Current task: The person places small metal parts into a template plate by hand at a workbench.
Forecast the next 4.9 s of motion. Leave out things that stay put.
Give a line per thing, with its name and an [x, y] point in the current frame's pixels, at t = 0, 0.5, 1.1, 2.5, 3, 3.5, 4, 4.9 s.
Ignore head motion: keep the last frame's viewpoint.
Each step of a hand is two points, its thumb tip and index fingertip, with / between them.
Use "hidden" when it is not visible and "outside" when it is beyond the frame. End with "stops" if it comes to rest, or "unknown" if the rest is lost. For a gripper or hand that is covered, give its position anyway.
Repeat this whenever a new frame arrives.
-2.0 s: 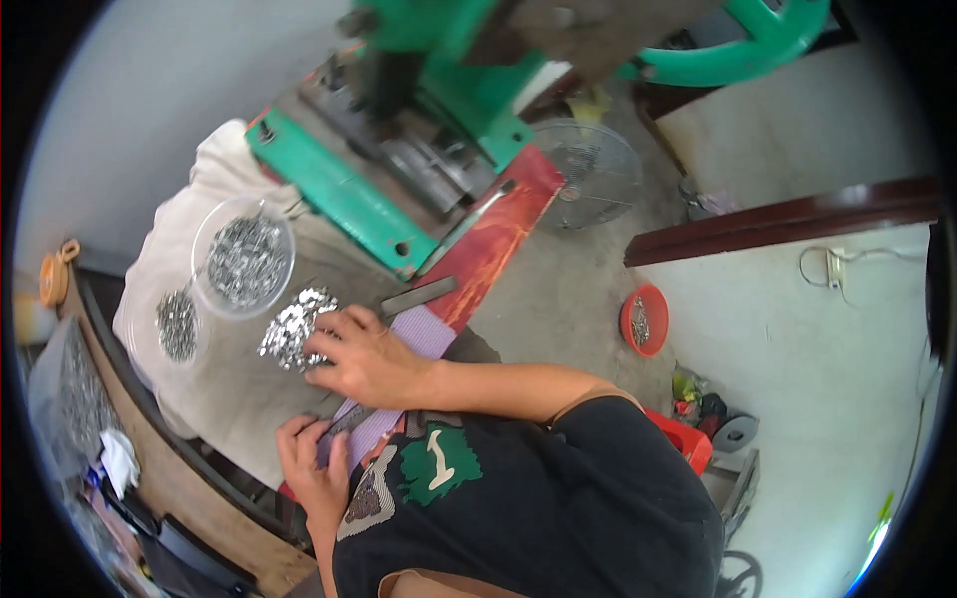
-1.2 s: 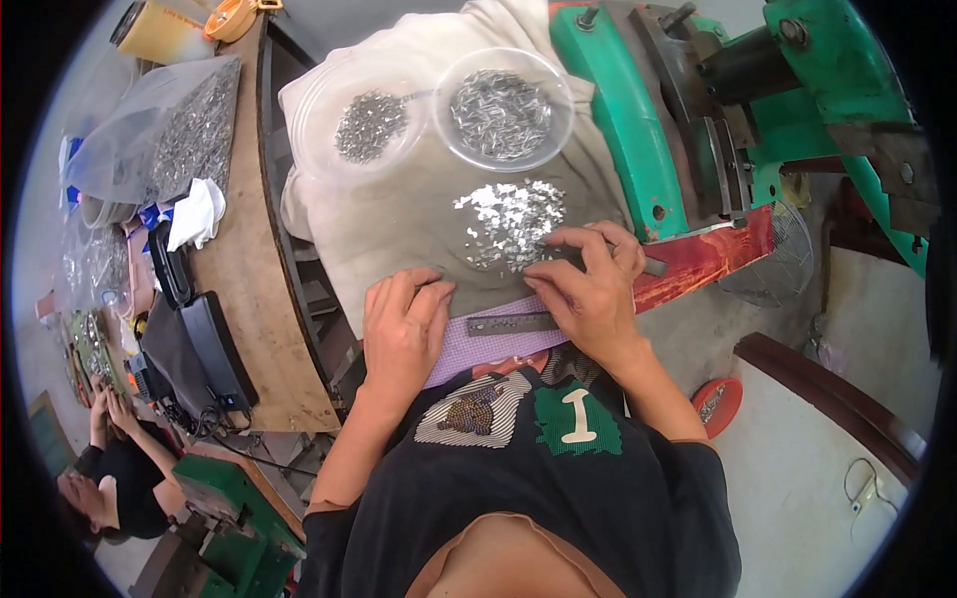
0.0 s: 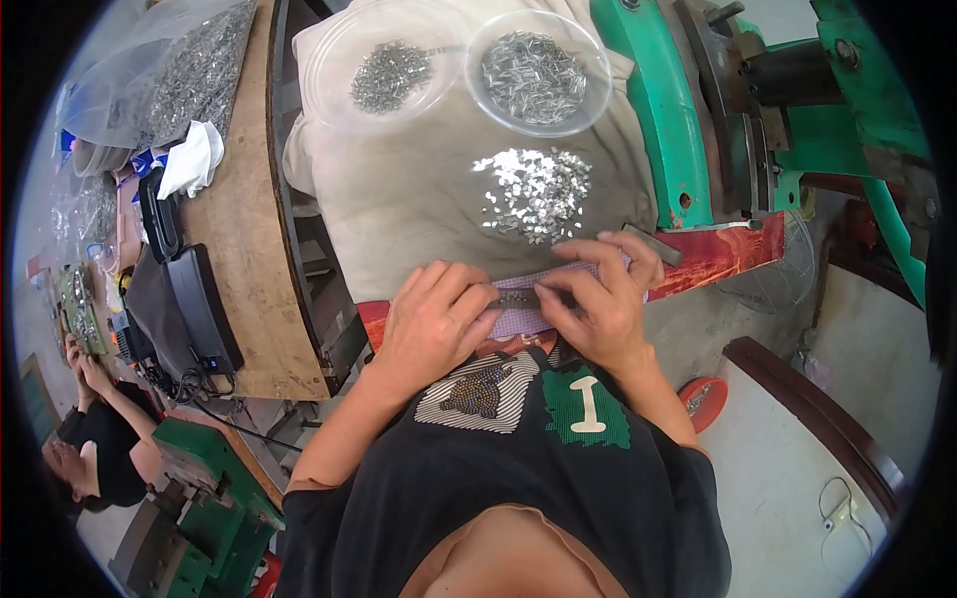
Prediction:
left hand: [489, 316]/[489, 298] [491, 316]/[490, 291] [478, 320]/[474, 298] [493, 311]/[494, 301] [509, 314]/[510, 306] [510, 322]/[504, 298] [513, 317]/[518, 305] [503, 329]/[505, 304]
right hand: [546, 293]/[553, 287] [523, 315]/[523, 300] [510, 240]/[508, 230] [531, 309]/[532, 303] [560, 312]/[560, 304] [554, 320]/[554, 310] [551, 303]/[553, 291] [548, 267]/[552, 263]

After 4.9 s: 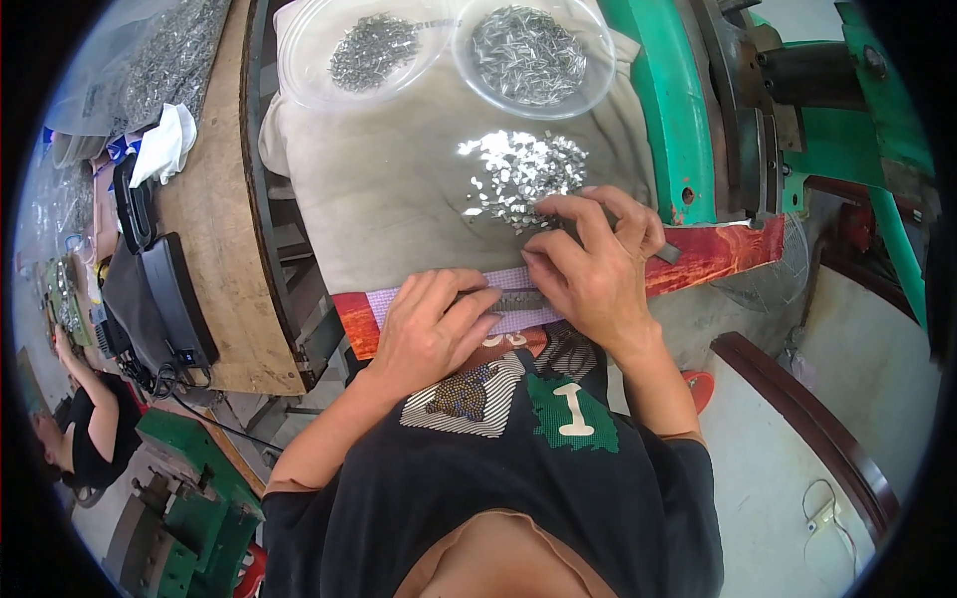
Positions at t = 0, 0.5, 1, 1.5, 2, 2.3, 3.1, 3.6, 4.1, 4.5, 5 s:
dark metal template plate: [508, 300] [518, 298] [498, 301] [521, 299] [522, 298] [513, 299] [519, 300] [487, 300] stops
left hand: [488, 323]/[490, 297] [511, 312]/[509, 301] [481, 321]/[473, 295] [513, 315]/[515, 293] [515, 309]/[512, 298] [506, 316]/[502, 289] [507, 317]/[507, 293] [445, 321]/[435, 290] [447, 319]/[443, 302] [453, 317]/[445, 302] [456, 321]/[447, 299]
right hand: [537, 259]/[542, 255] [543, 307]/[543, 297] [529, 243]/[536, 236] [551, 311]/[549, 299] [547, 250]/[550, 242] [549, 275]/[555, 267] [548, 312]/[547, 302] [548, 309]/[547, 303] [536, 322]/[528, 301] [510, 319]/[510, 307] [514, 327]/[498, 307]

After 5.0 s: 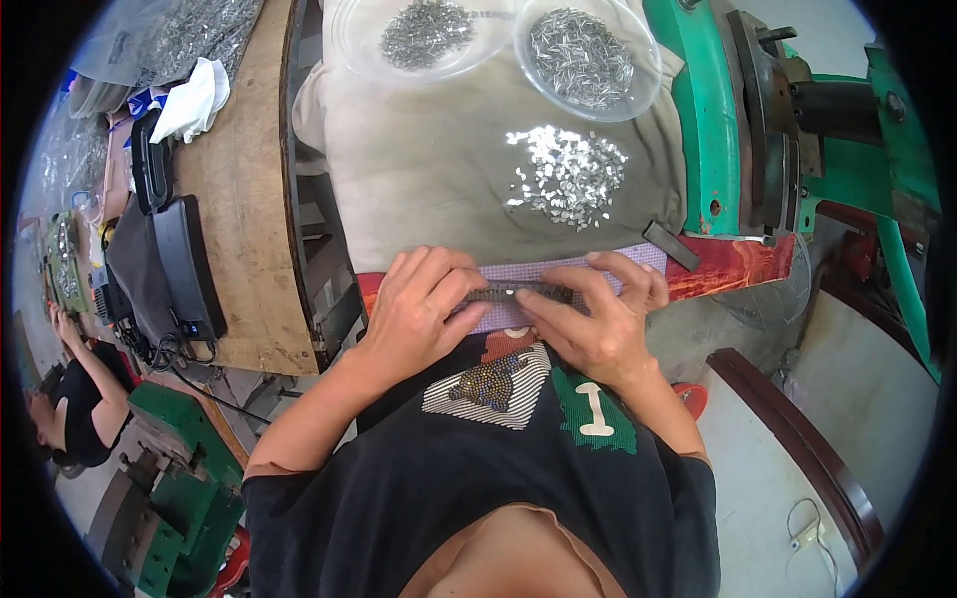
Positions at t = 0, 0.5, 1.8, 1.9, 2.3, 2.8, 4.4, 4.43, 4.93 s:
dark metal template plate: [516, 292] [519, 292] [520, 292] [525, 293] [524, 294] [530, 259] hidden hidden [525, 256]
left hand: [480, 310]/[476, 288] [483, 310]/[478, 289] [481, 265]/[479, 251] [495, 295]/[494, 282] [494, 308]/[493, 288] [475, 278]/[477, 251] [564, 268]/[568, 228] [565, 268]/[569, 228] [534, 144]/[539, 111]
right hand: [537, 321]/[526, 299] [569, 307]/[574, 290] [570, 304]/[573, 288] [571, 304]/[575, 288] [564, 313]/[572, 285] [575, 280]/[584, 256] [573, 62]/[573, 46] [575, 63]/[574, 47] [585, 66]/[585, 63]

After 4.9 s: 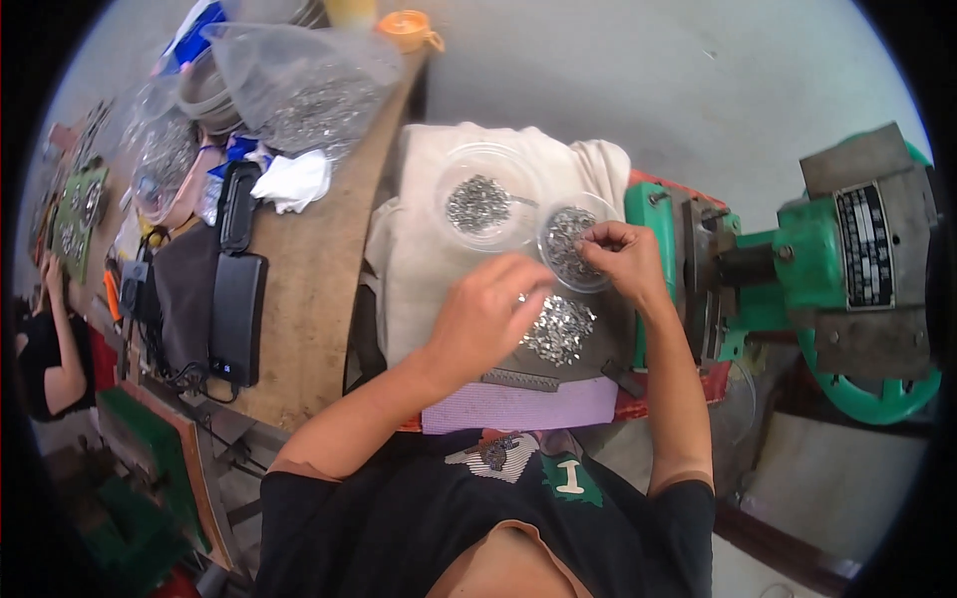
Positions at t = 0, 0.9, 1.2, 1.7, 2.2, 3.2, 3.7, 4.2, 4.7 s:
dark metal template plate: [519, 380] [519, 380] [519, 380] [519, 380] [519, 380] [496, 376] [494, 377] [490, 379] [485, 379]
pinch of small metal pins: [580, 244] [603, 244] [614, 239] [617, 232] [606, 236] hidden hidden hidden hidden
left hand: [544, 302]/[551, 282] [592, 241]/[591, 236] [613, 242]/[615, 236] [612, 240]/[616, 235] [588, 256]/[595, 236] [483, 393]/[486, 367] [472, 396]/[472, 372] stops
right hand: [578, 246]/[578, 242] [604, 241]/[592, 238] [622, 234]/[610, 232] [625, 228]/[612, 230] [609, 239]/[612, 239] [505, 355]/[508, 349] [498, 357]/[503, 347] [485, 373]/[497, 365] [485, 377]/[493, 365]

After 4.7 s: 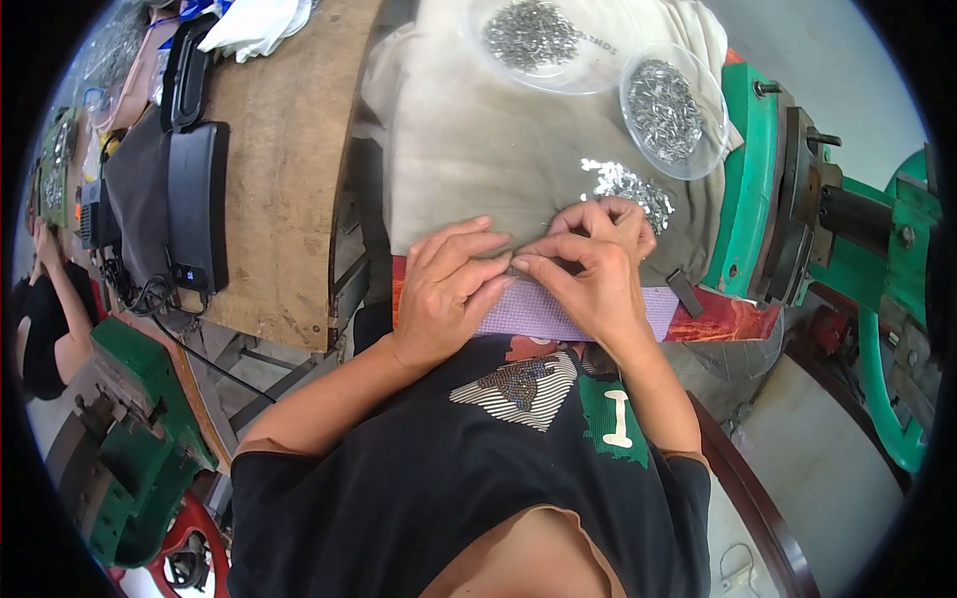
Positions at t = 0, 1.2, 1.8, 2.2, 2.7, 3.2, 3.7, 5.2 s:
dark metal template plate: [522, 272] [579, 271] [580, 216] [592, 241] [550, 260] [541, 261] [541, 262] [553, 273]
left hand: [500, 285]/[500, 268] [553, 283]/[539, 266] [573, 255]/[553, 225] [576, 265]/[559, 240] [536, 275]/[519, 254] [524, 275]/[510, 253] [520, 275]/[508, 253] [512, 284]/[503, 262]
right hand: [522, 268]/[533, 253] [585, 257]/[591, 246] [600, 200]/[610, 201] [613, 230]/[618, 229] [569, 256]/[577, 241] [561, 261]/[572, 244] [572, 265]/[583, 250] [594, 284]/[604, 269]

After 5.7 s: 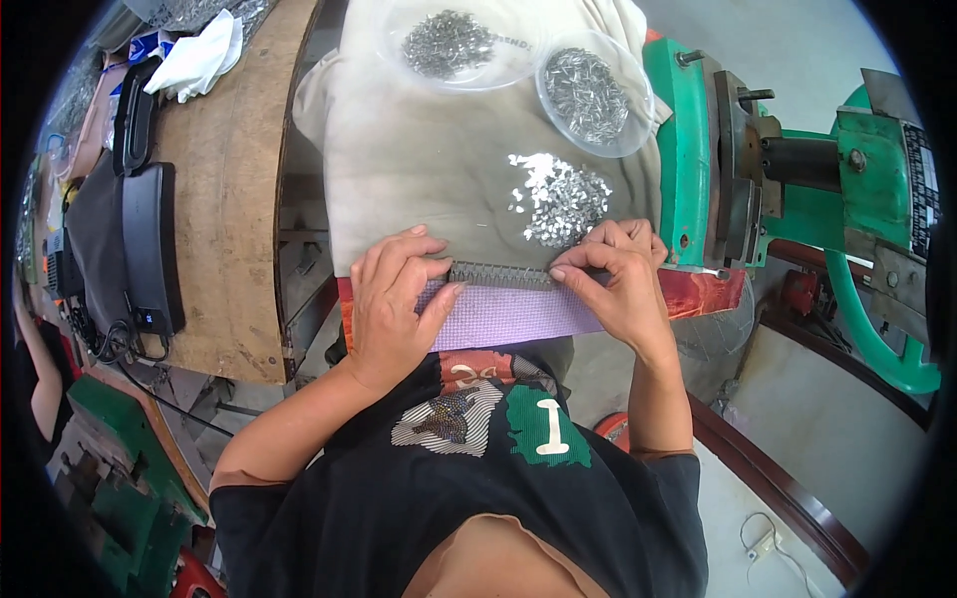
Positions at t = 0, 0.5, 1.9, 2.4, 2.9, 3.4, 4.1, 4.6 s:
right hand: [559, 278]/[565, 265] [615, 123]/[625, 120] [610, 154]/[616, 139] [632, 305]/[646, 293] [543, 302]/[545, 287] [566, 289]/[574, 279] [571, 291]/[580, 280] [548, 299]/[553, 287]

